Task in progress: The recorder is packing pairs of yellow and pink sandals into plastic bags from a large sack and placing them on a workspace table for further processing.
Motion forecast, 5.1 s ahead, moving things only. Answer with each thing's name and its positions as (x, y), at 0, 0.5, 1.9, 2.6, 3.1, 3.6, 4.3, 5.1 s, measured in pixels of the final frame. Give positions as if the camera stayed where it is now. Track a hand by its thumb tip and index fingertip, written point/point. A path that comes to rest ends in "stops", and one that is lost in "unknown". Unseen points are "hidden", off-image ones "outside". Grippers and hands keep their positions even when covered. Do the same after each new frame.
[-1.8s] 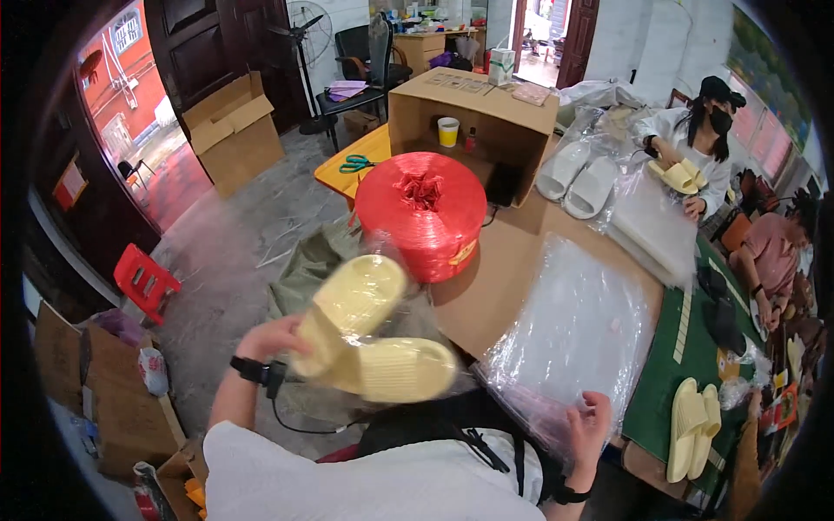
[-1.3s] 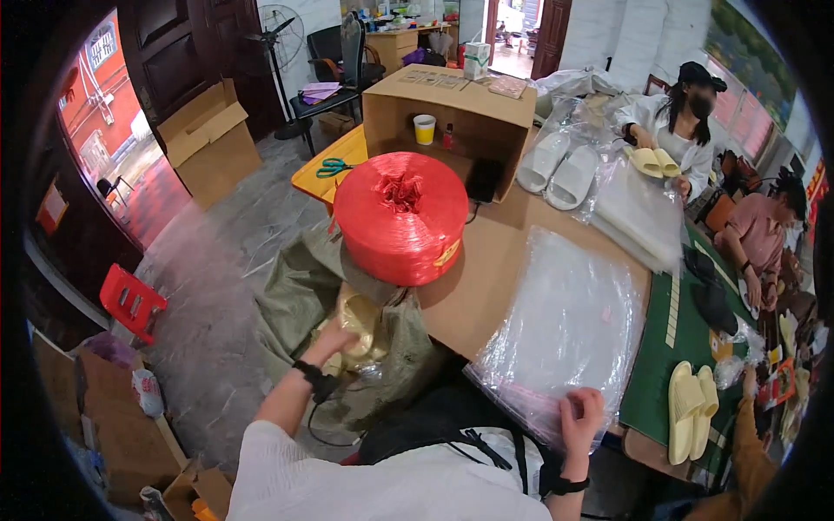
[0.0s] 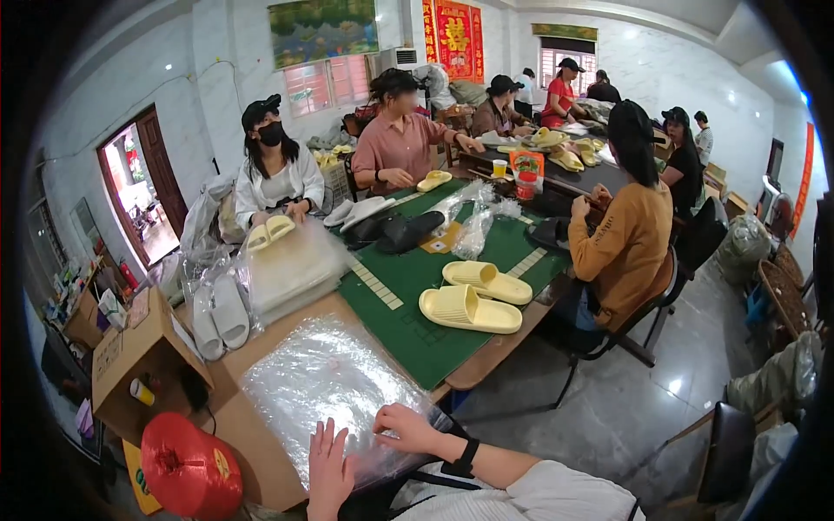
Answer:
pair of yellow sandals: (477, 297) (477, 297) (446, 328) (442, 329) (464, 361) (452, 392) (409, 438) (337, 385)
clear plastic bag: (336, 397) (336, 397) (336, 397) (336, 397) (336, 397) (331, 405) (319, 395) (325, 404)
left hand: (355, 460)/(344, 434) (356, 454)/(346, 434) (356, 456)/(345, 437) (359, 453)/(349, 433) (385, 448)/(350, 422) (360, 449)/(350, 437) (342, 444)/(341, 424) (396, 475)/(411, 453)
right hand: (380, 438)/(380, 431) (405, 407)/(401, 400) (448, 332)/(450, 326) (452, 324)/(458, 322) (469, 368)/(465, 350) (465, 392)/(460, 374) (428, 440)/(426, 429) (342, 383)/(349, 379)

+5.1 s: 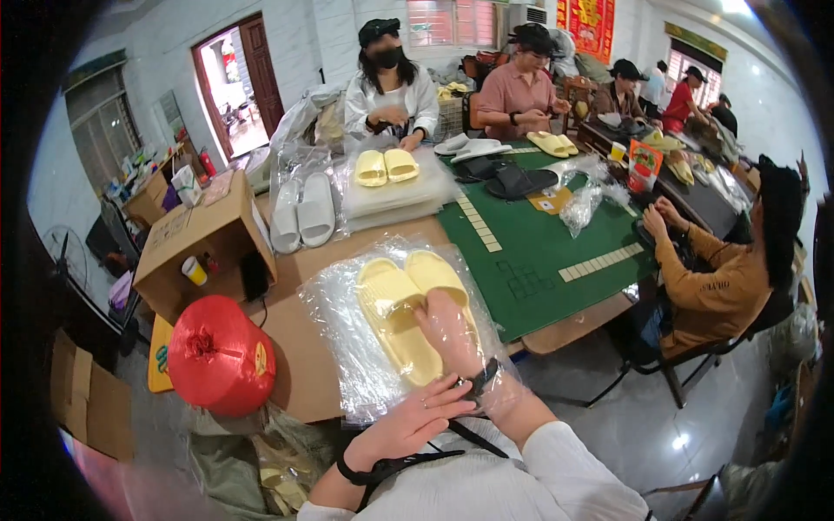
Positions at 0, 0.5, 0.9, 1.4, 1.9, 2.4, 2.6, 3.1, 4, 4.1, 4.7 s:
pair of yellow sandals: (417, 310) (407, 315) (410, 315) (413, 313) (411, 314) (404, 337) (406, 335) (401, 336) (247, 458) (241, 441) (273, 477)
clear plastic bag: (401, 326) (400, 327) (406, 326) (404, 322) (405, 324) (399, 326) (403, 324) (421, 319) (258, 458) (252, 442) (281, 475)
left hand: (447, 420)/(473, 402) (357, 387)/(353, 380) (384, 395)/(377, 403) (353, 378)/(361, 375) (375, 383)/(373, 387) (358, 384)/(361, 381) (386, 388)/(384, 375) (395, 401)/(375, 372) (273, 471)/(262, 477) (266, 451)/(259, 456) (301, 488)/(288, 483)
right hand: (422, 310)/(430, 307) (451, 409)/(452, 399) (507, 338)/(506, 346) (510, 322)/(507, 324) (508, 333)/(502, 328) (465, 363)/(459, 355) (462, 374)/(460, 351) (434, 412)/(433, 390) (462, 356)/(463, 356) stops

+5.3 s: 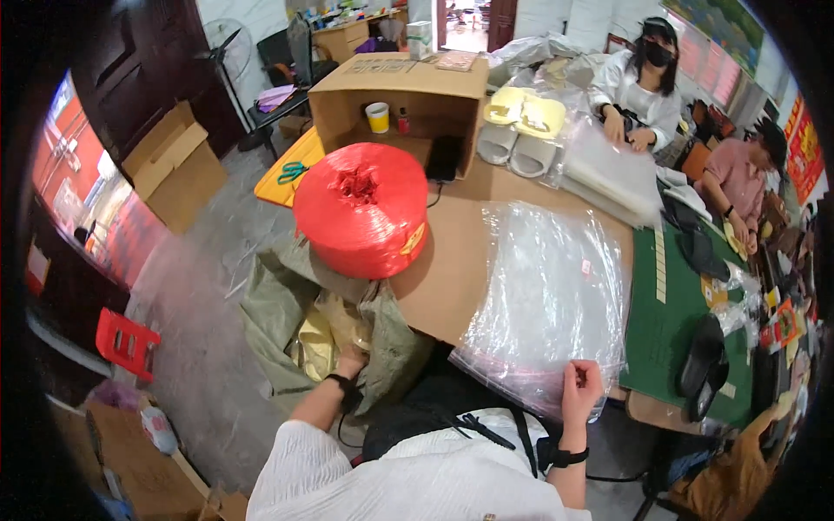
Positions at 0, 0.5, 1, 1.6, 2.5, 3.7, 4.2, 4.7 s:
pair of black sandals: (702, 365) (702, 365) (702, 365) (663, 345) (613, 338) (567, 402) (559, 394) (550, 308)
clear plastic bag: (545, 306) (545, 306) (545, 306) (545, 306) (545, 306) (539, 288) (552, 294) (557, 301)
left hand: (363, 348)/(357, 349) (416, 357)/(408, 343) (509, 369)/(520, 337) (511, 366)/(521, 336) (515, 369)/(524, 336) (518, 331)/(523, 323) (544, 375)/(564, 364) (541, 390)/(560, 388)
right hand: (569, 365)/(571, 367) (553, 358)/(557, 357) (660, 365)/(671, 365) (649, 372)/(665, 366) (618, 334)/(629, 338) (580, 423)/(590, 424) (565, 396)/(575, 398) (554, 321)/(561, 322)

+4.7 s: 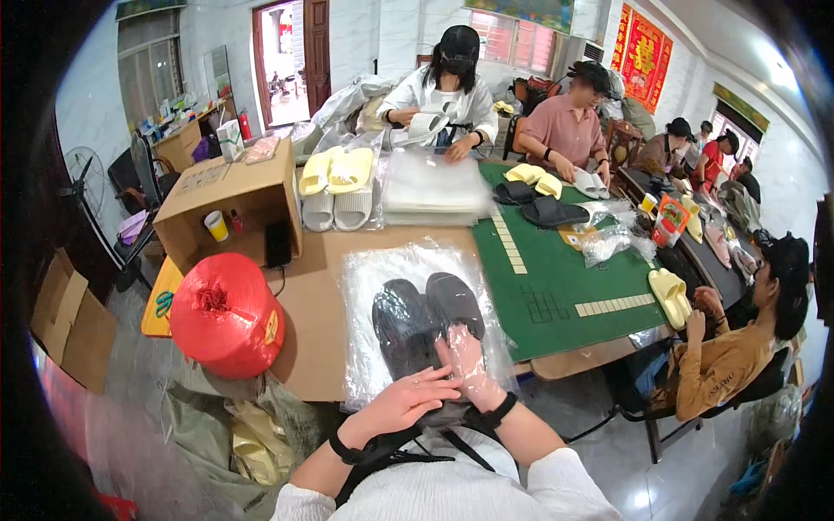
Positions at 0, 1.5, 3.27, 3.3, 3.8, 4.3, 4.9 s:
pair of black sandals: (427, 332) (421, 332) (421, 322) (422, 322) (421, 322) (440, 319) (396, 342)
clear plastic bag: (417, 326) (421, 331) (418, 318) (419, 318) (416, 316) (434, 319) (417, 328)
left hand: (440, 403)/(457, 395) (362, 414)/(372, 402) (389, 368)/(367, 351) (391, 367)/(368, 350) (406, 363)/(394, 346) (406, 379)/(399, 346) (367, 423)/(354, 383)
right hand: (437, 341)/(445, 339) (500, 393)/(497, 390) (432, 391)/(435, 360) (432, 391)/(435, 360) (435, 391)/(437, 360) (470, 372)/(508, 336) (457, 401)/(466, 367)

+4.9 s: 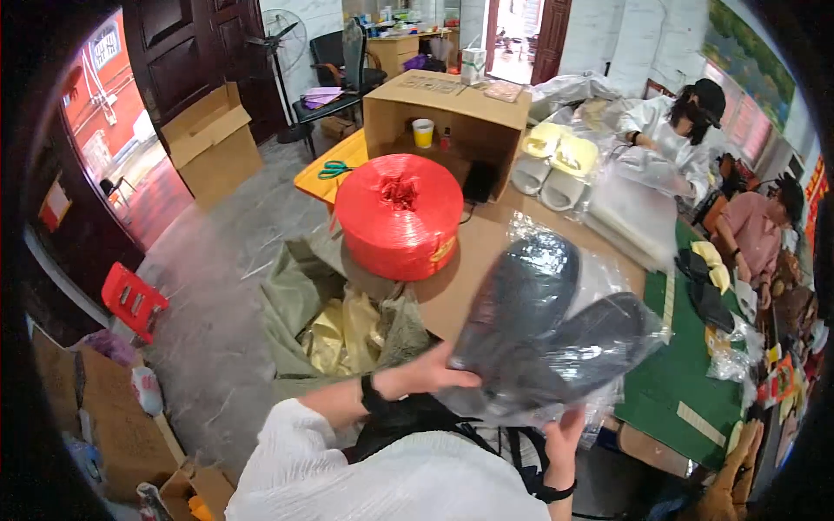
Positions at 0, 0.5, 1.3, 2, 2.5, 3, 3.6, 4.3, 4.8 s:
pair of black sandals: (554, 332) (285, 313) hidden hidden hidden hidden hidden hidden hidden
clear plastic bag: (556, 330) (285, 317) hidden hidden hidden hidden hidden hidden hidden
pair of yellow sandals: (739, 444) (739, 444) (739, 444) (739, 444) (739, 444) (739, 444) (683, 394) (636, 391) (637, 397)
left hand: (472, 384)/(484, 342) (268, 340)/(266, 320) (367, 320)/(365, 299) (393, 333)/(394, 329) (517, 368)/(534, 343) stops
right hand: (551, 414)/(578, 390) (586, 395)/(583, 391) (573, 401)/(573, 402) (558, 390)/(560, 390) (556, 389)/(557, 390) (584, 416)/(586, 415) (678, 402)/(695, 403) (635, 391)/(647, 395) (642, 395)/(642, 407)

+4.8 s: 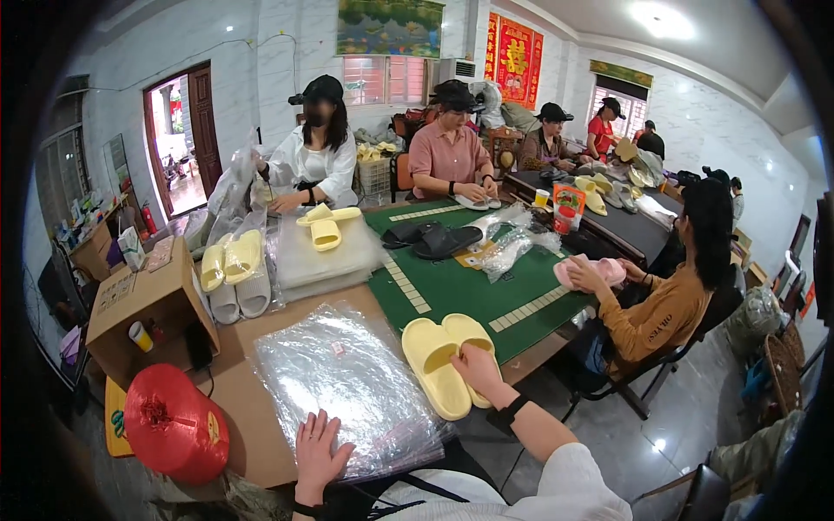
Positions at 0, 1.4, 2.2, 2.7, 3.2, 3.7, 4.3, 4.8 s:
pair of yellow sandals: (450, 362) (464, 384) (461, 388) (411, 443) (424, 436) (371, 414) (339, 383) (340, 387)
right hand: (451, 357)/(464, 361) (479, 381)/(476, 377) (474, 385)/(471, 378) (436, 452)/(432, 434) (429, 447)/(440, 439) (378, 425)/(385, 422) (344, 405)/(349, 379) (580, 492)/(548, 505)

